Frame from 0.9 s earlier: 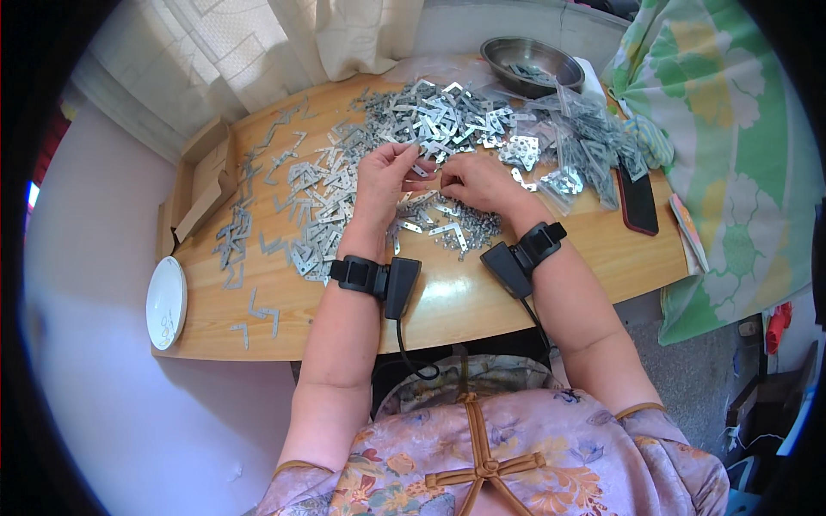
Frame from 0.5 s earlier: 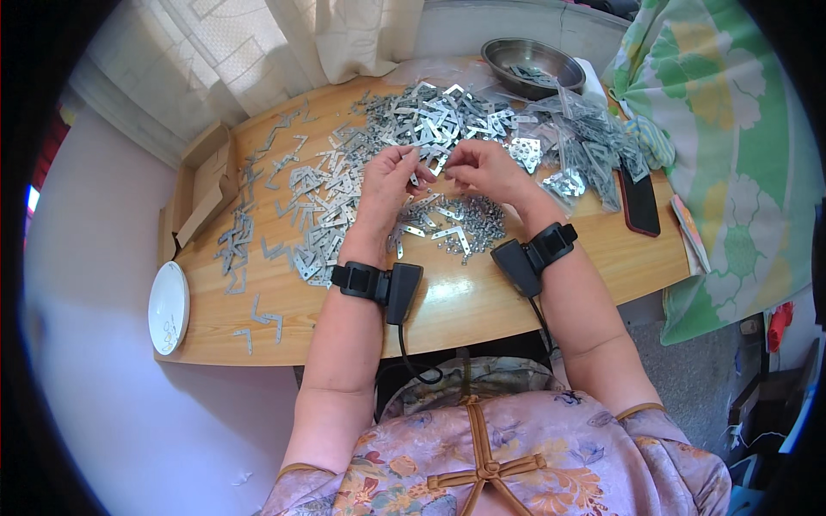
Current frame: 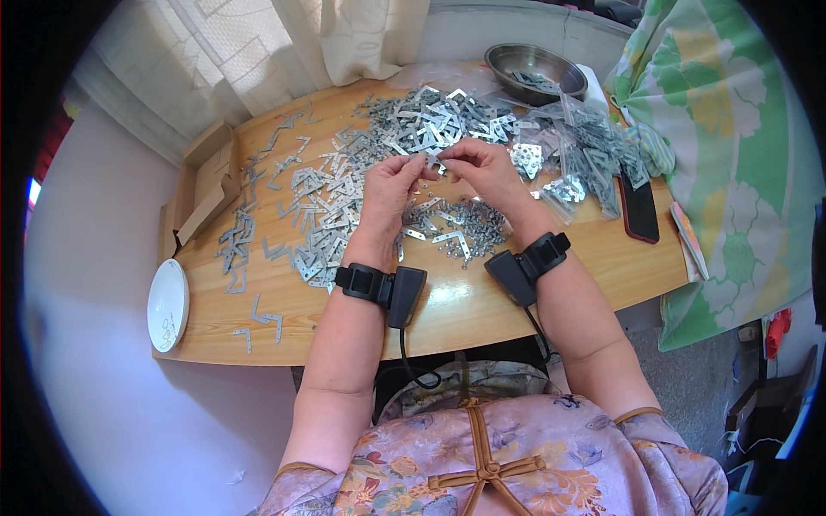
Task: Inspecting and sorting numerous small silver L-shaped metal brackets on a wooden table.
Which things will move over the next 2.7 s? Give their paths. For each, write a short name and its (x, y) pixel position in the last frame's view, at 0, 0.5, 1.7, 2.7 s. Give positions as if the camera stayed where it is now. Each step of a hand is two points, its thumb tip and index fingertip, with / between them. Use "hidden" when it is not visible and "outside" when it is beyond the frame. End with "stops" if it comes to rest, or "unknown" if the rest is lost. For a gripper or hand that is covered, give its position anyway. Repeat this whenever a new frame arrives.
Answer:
left hand: (423, 157)/(428, 167) (418, 154)/(423, 150) unknown

